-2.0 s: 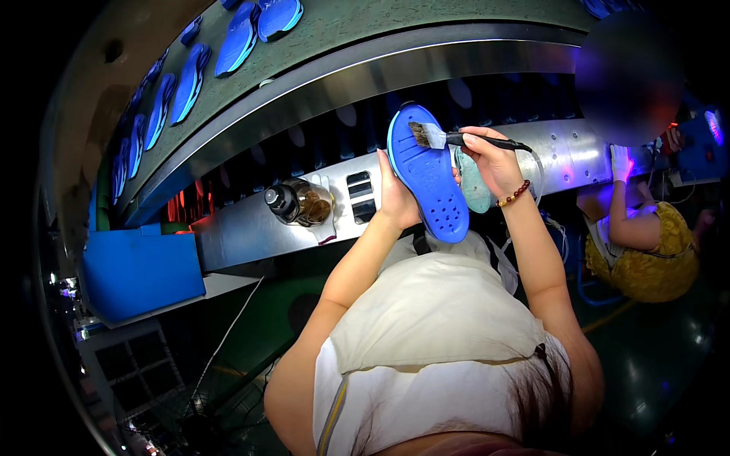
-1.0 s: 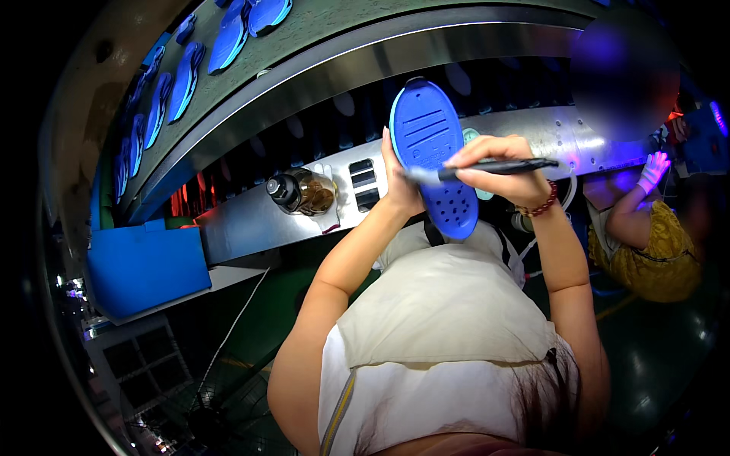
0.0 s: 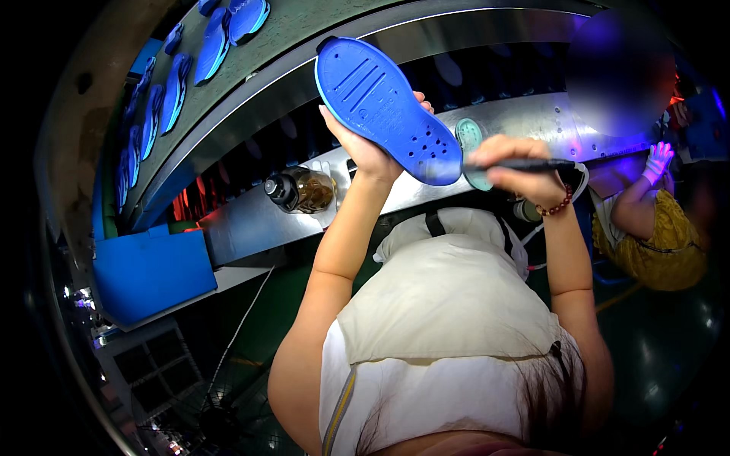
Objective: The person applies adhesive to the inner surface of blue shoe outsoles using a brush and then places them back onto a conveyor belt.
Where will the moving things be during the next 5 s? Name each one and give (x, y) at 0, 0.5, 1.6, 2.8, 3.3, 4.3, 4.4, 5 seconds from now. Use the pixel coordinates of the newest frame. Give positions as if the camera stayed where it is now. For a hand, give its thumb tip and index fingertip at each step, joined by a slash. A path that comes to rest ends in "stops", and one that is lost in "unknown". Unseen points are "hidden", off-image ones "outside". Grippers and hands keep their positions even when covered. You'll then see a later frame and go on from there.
black-handled glue brush: (490, 166) (476, 149) (510, 185) (484, 205) (492, 187) (493, 204) (499, 194) (529, 168)
blue shoe outsole: (386, 112) (433, 87) (445, 145) (415, 134) (411, 116) (442, 91) (443, 95) (466, 158)
left hand: (320, 112)/(398, 79) (380, 103)/(435, 89) (405, 118)/(429, 139) (357, 111)/(431, 92) (347, 93)/(423, 79) (401, 83)/(440, 83) (403, 84)/(442, 86) (454, 129)/(467, 137)
right hand: (489, 182)/(480, 165) (482, 148)/(474, 137) (508, 198)/(498, 182) (468, 209)/(462, 193) (488, 195)/(482, 181) (486, 197)/(480, 183) (491, 195)/(484, 180) (518, 184)/(507, 173)

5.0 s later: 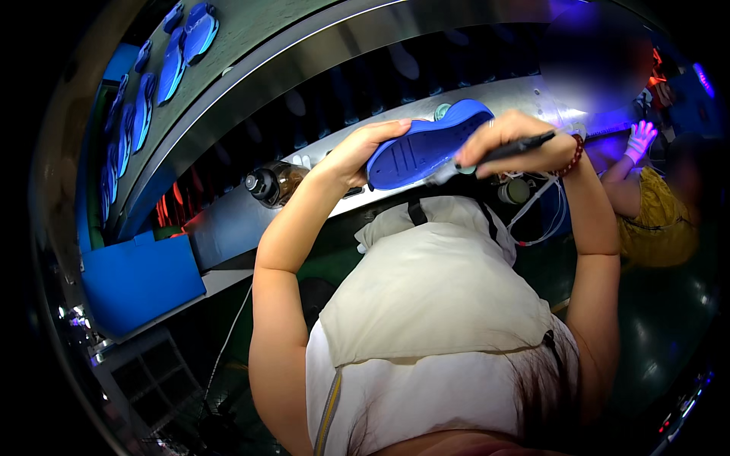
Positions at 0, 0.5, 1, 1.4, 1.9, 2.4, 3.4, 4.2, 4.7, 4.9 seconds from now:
black-handled glue brush: (493, 155) (466, 138) (463, 131) (476, 136) (496, 144) (496, 147) (511, 146) (520, 148) (507, 141) (508, 140)
blue shoe outsole: (428, 148) (433, 124) (421, 129) (399, 140) (401, 155) (404, 158) outside outside stops
blue shoe outsole: hidden hidden hidden hidden hidden hidden outside outside (562, 4) (539, 27)
left hand: (412, 120)/(429, 127) (397, 112)/(429, 117) (395, 116)/(417, 118) (376, 130)/(397, 135) (379, 147)/(398, 153) (380, 150)/(402, 156) outside outside (473, 8)/outside (451, 51)/(458, 39)
right hand: (482, 173)/(469, 162) (457, 137)/(450, 135) (451, 124)/(452, 119) (471, 129)/(461, 128) (497, 135)/(491, 133) (494, 137)/(488, 136) (513, 139)/(506, 137) (521, 139)/(510, 134) (506, 130)/(497, 129) (507, 132)/(499, 129)

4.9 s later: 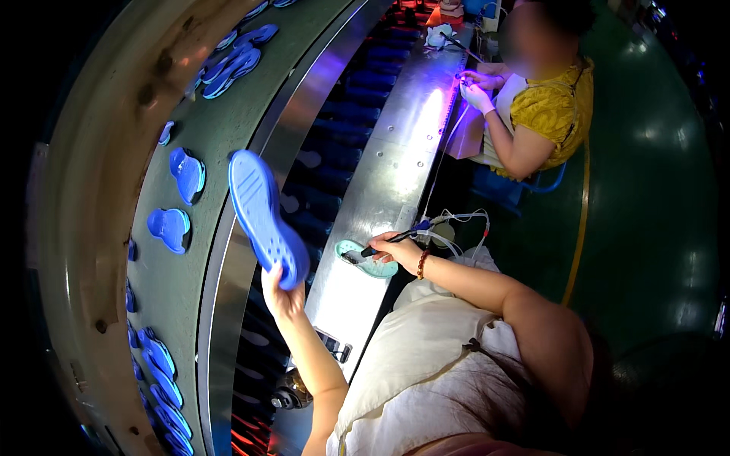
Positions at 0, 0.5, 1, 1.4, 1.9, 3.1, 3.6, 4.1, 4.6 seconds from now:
black-handled glue brush: (381, 245) (366, 247) (341, 254) (322, 247) (349, 288) (364, 308) (335, 279) (372, 311) (366, 290)
blue shoe outsole: (267, 219) (316, 308) (313, 298) (318, 304) (306, 315) (257, 332) (254, 306) (305, 300) (312, 314)
left hand: (271, 271)/(270, 247) (288, 309)/(314, 289) (287, 296)/(318, 261) (294, 298)/(322, 262) (282, 310)/(312, 275) (242, 324)/(262, 277) (260, 309)/(284, 265) (296, 288)/(321, 277) (294, 301)/(320, 293)
right hand: (373, 242)/(369, 244) (358, 246)/(353, 247) (339, 253)/(331, 250) (316, 252)/(313, 249) (346, 300)/(339, 297) (362, 310)/(348, 307) (339, 280)/(330, 280) (376, 322)/(359, 320) (374, 297)/(358, 297)

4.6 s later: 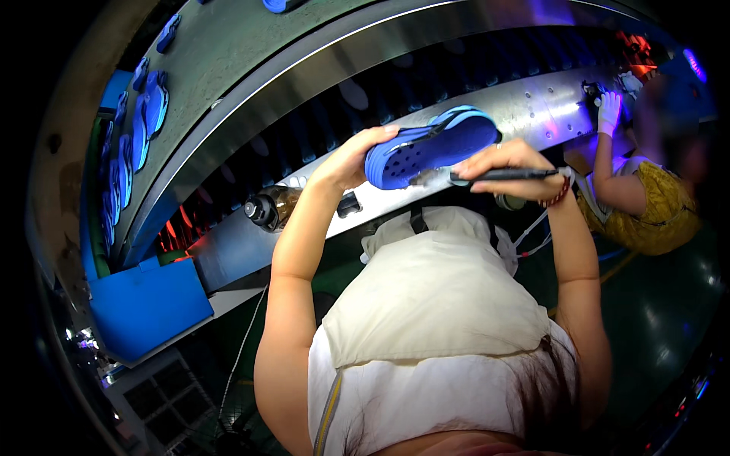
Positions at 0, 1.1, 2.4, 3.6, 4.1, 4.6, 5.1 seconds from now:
black-handled glue brush: (481, 176) (467, 146) (462, 153) (473, 164) (474, 180) (477, 176) (479, 184)
blue shoe outsole: (431, 148) (421, 141) (399, 139) (411, 130) (426, 90) (430, 95) (464, 131)
left hand: (390, 124)/(411, 141) (373, 108)/(433, 114) (328, 118)/(400, 99) (338, 103)/(404, 94) (376, 103)/(422, 88) (382, 99)/(425, 89) (420, 108)/(449, 116)
right hand: (480, 187)/(468, 175) (455, 156)/(448, 137) (446, 176)/(437, 163) (460, 176)/(451, 164) (469, 178)/(461, 166) (479, 176)/(470, 163) (478, 199)/(467, 187)

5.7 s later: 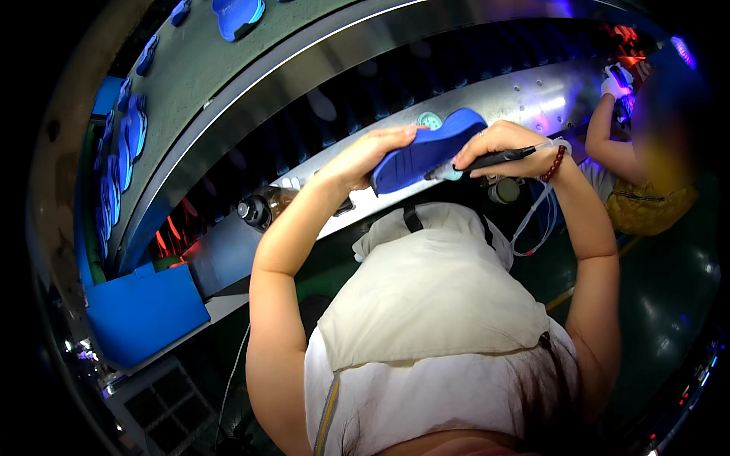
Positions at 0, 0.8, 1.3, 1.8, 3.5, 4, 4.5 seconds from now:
black-handled glue brush: (481, 161) (510, 125) (491, 143) (480, 131) (470, 151) (470, 149) (463, 146)
blue shoe outsole: (428, 153) (418, 95) outside stops
left hand: (412, 129)/(427, 132) (363, 88)/(394, 94) outside (585, 47)/outside unknown
right hand: (477, 174)/(464, 164) (512, 123)/(503, 120) (493, 139)/(487, 137) (477, 125)/(476, 129) (470, 143)/(472, 149) (470, 141)/(471, 146) (462, 138)/(464, 143)

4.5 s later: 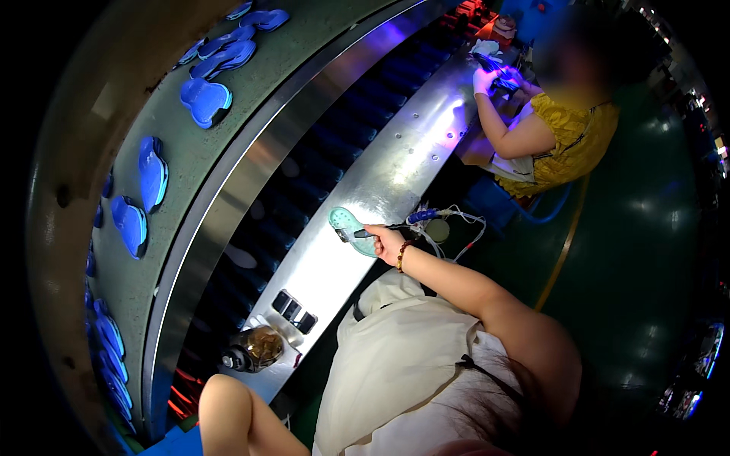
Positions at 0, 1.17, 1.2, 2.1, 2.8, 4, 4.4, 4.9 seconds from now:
black-handled glue brush: (370, 233) (376, 230) (377, 228) (391, 213) (405, 210) (383, 209) (367, 222) (336, 211)
blue shoe outsole: (224, 59) (224, 59) (224, 59) hidden (306, 11) (308, 258) (325, 255) (336, 259)
right hand: (365, 226)/(369, 229) (373, 224)/(374, 226) (372, 223)/(372, 226) (394, 207)/(389, 209) (408, 205)/(403, 208) (381, 207)/(375, 204) (372, 220)/(360, 215) (324, 220)/(320, 215)

